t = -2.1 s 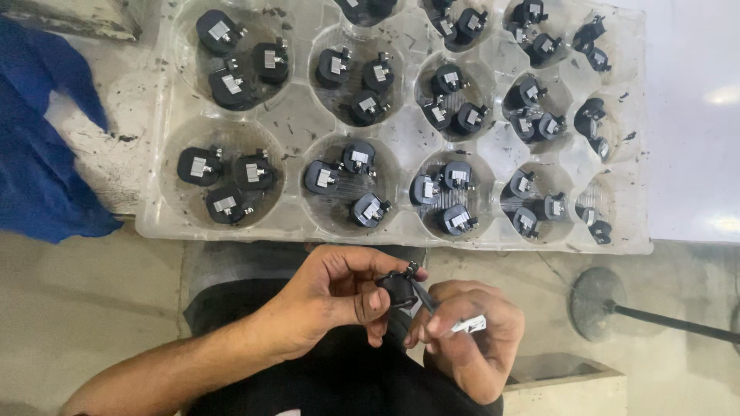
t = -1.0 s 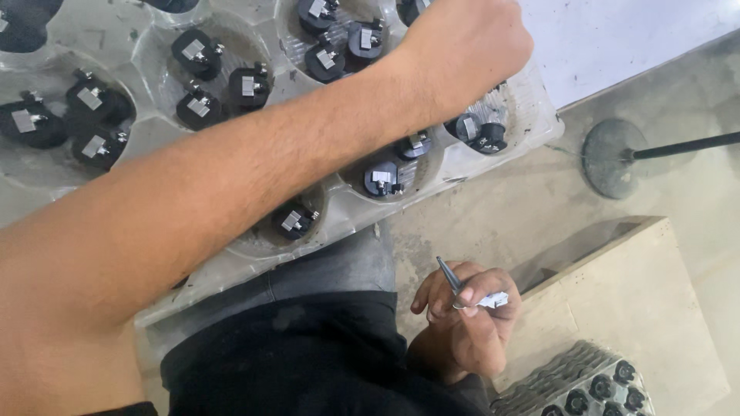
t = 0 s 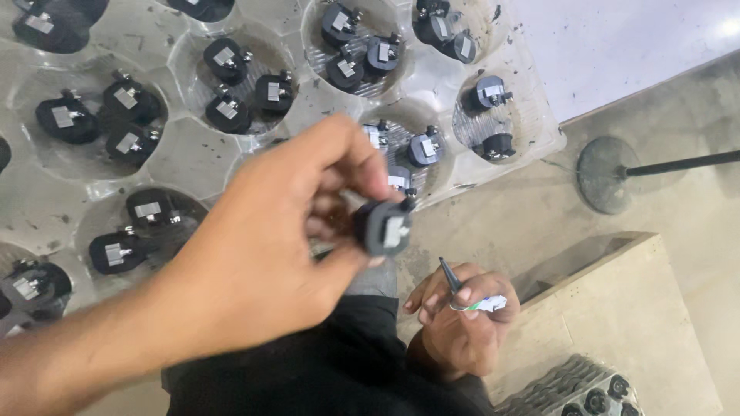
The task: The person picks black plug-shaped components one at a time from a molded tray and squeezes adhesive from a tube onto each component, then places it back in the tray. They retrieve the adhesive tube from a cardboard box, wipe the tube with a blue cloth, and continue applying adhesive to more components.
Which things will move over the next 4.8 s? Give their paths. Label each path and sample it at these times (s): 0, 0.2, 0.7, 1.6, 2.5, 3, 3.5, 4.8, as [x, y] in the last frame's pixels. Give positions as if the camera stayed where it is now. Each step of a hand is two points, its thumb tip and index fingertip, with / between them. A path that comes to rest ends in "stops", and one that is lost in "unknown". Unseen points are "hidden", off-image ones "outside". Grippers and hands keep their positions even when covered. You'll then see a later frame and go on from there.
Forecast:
black plug component: [384, 228] [273, 326] [233, 333] [242, 332] [261, 344] [265, 344] [253, 347] hidden
crumpled adhesive tube with nozzle: [474, 303] [427, 326] [305, 381] [319, 384] [315, 379] [310, 383] [311, 378] [525, 299]
left hand: [370, 255]/[366, 201] [296, 350]/[284, 286] [230, 358]/[216, 306] [234, 360]/[230, 305] [244, 374]/[268, 313] [241, 376]/[271, 316] [220, 374]/[271, 328] [456, 125]/[463, 104]
right hand: [471, 309]/[462, 297] [423, 334]/[410, 323] [290, 391]/[291, 384] [316, 387]/[298, 393] [300, 384]/[300, 378] [294, 381]/[291, 387] [300, 383]/[291, 385] [522, 305]/[548, 308]

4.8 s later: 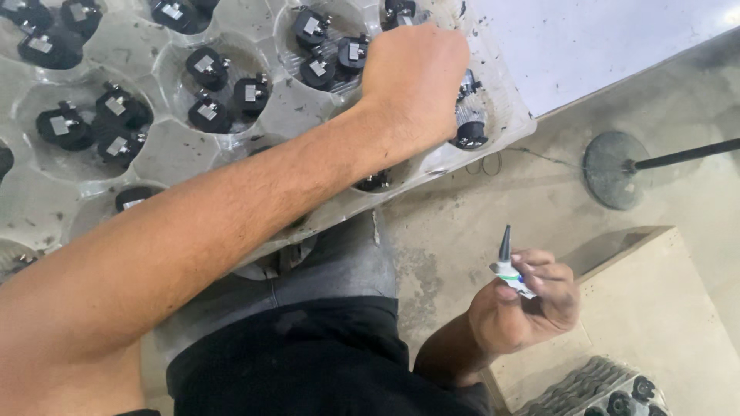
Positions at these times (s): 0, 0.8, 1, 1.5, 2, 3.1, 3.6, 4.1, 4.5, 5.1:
black plug component: [469, 135] [426, 166] [411, 176] [366, 208] [239, 282] [210, 296] [211, 294] [220, 329] [220, 341] [196, 342]
crumpled adhesive tube with nozzle: [509, 274] [566, 271] [550, 265] [480, 271] [340, 331] [317, 341] [328, 342] [345, 341] [327, 340] [310, 330]
left hand: [434, 107]/[438, 86] [476, 120]/[482, 124] [464, 130]/[489, 129] [372, 239]/[377, 196] [253, 298]/[250, 246] [248, 310]/[238, 257] [248, 308]/[240, 254] [268, 353]/[263, 288] [244, 362]/[269, 295] [220, 353]/[260, 297]
right hand: [506, 279]/[533, 281] [586, 292]/[579, 272] [551, 275]/[565, 261] [478, 275]/[485, 263] [329, 332]/[327, 328] [301, 342]/[301, 342] [316, 339]/[306, 341] [333, 350]/[329, 332] [316, 344]/[310, 338] [294, 332]/[290, 335]

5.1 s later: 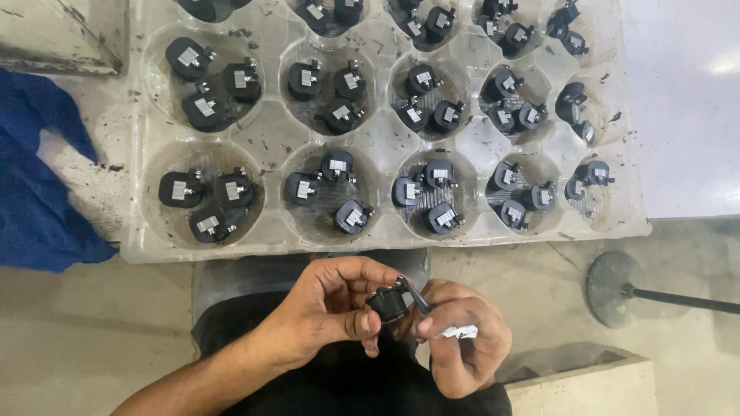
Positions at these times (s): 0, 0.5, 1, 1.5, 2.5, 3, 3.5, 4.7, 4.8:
black plug component: [387, 304] [386, 301] [385, 300] [373, 304] [617, 205] [605, 205] [595, 206] stops
crumpled adhesive tube with nozzle: [451, 330] [441, 338] [439, 345] [484, 345] [624, 388] [616, 364] [552, 322] [194, 292] [180, 281]
left hand: [378, 320]/[401, 285] [375, 315]/[400, 285] [369, 307]/[400, 288] [373, 332]/[380, 276] [594, 219]/[612, 190] [614, 196]/[615, 197] [514, 312]/[527, 298] [190, 292]/[174, 283] [175, 280]/[155, 272]
right hand: [435, 327]/[429, 327] [428, 335]/[417, 335] [422, 341]/[415, 340] [472, 345]/[461, 342] [627, 399]/[628, 387] [617, 370]/[623, 359] [542, 325]/[547, 314] [303, 294]/[304, 289] [298, 295]/[299, 289]

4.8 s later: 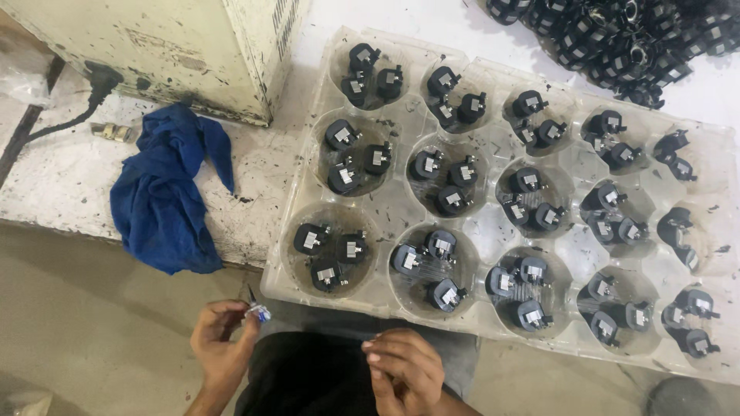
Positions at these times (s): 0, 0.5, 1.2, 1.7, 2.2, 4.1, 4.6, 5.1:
crumpled adhesive tube with nozzle: [258, 311] [229, 318] [246, 316] [248, 318] [239, 319] [191, 309] [202, 259] hidden
left hand: [254, 308]/[241, 297] [227, 303]/[221, 300] [249, 303]/[244, 299] [250, 303]/[243, 297] [249, 300]/[238, 295] [179, 289]/[170, 296] [187, 245]/[184, 252] [188, 272]/[180, 287]
right hand: [373, 359]/[376, 354] [450, 415]/[449, 394] [583, 361]/[576, 327] outside/[491, 403] [505, 412]/[515, 380] unknown

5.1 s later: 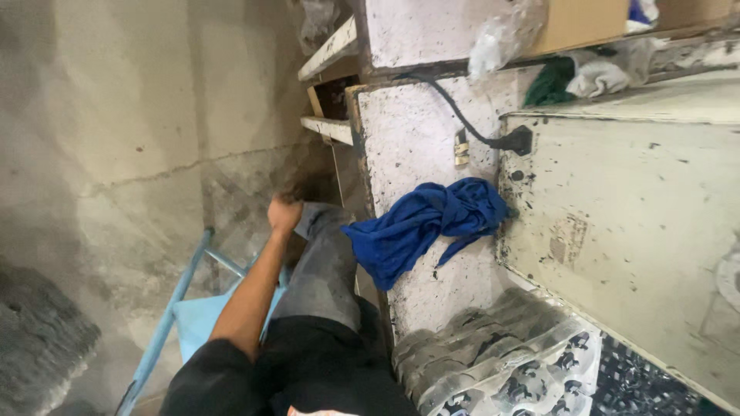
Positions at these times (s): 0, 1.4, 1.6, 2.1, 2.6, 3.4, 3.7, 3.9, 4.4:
blue and white adhesive tube: hidden hidden hidden hidden hidden outside [559, 95] [508, 144] outside
white printed adhesive tube: hidden [579, 56] [581, 50] [564, 58] [626, 23] stops
small clear plastic bag: [505, 40] [505, 40] [505, 40] [505, 40] [505, 40] [505, 40] [505, 40] [505, 40] [490, 62]
left hand: [310, 181]/[290, 173] [551, 44]/[538, 46] [549, 45]/[537, 48] [538, 41]/[527, 45] [621, 32]/outside [427, 129]/[445, 114] [388, 146]/[395, 135] [413, 93]/[427, 43] [425, 74]/[434, 54]
right hand: [616, 385]/[653, 362] outside outside outside [572, 107]/[629, 111] [392, 141]/[395, 141] [356, 160]/[355, 166] [365, 174]/[364, 196] [462, 106]/[482, 96]

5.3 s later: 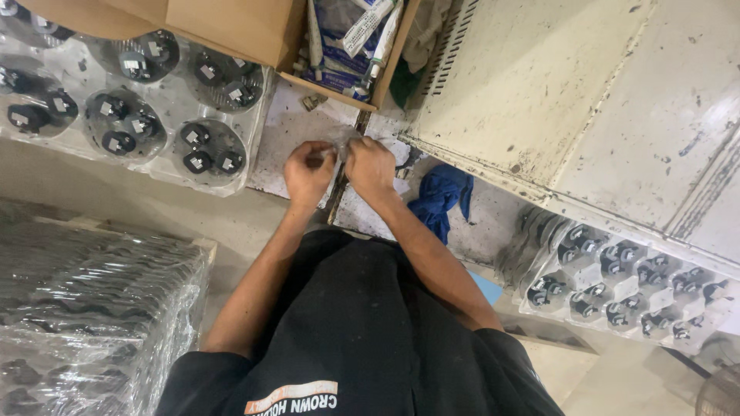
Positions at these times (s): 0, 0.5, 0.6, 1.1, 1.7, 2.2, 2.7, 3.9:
left hand: [336, 146]/[329, 138] [335, 143]/[328, 128] [333, 144]/[325, 128] [332, 145]/[321, 129] [346, 153]/[339, 130] [354, 172]/[343, 155] [355, 205]/[349, 196] [345, 209]/[346, 203]
right hand: [347, 146]/[344, 137] [344, 155]/[351, 140] [344, 152]/[351, 139] [352, 151]/[353, 133] [356, 150]/[352, 146] [376, 168]/[369, 153] [393, 185]/[399, 174] [360, 210]/[367, 201]

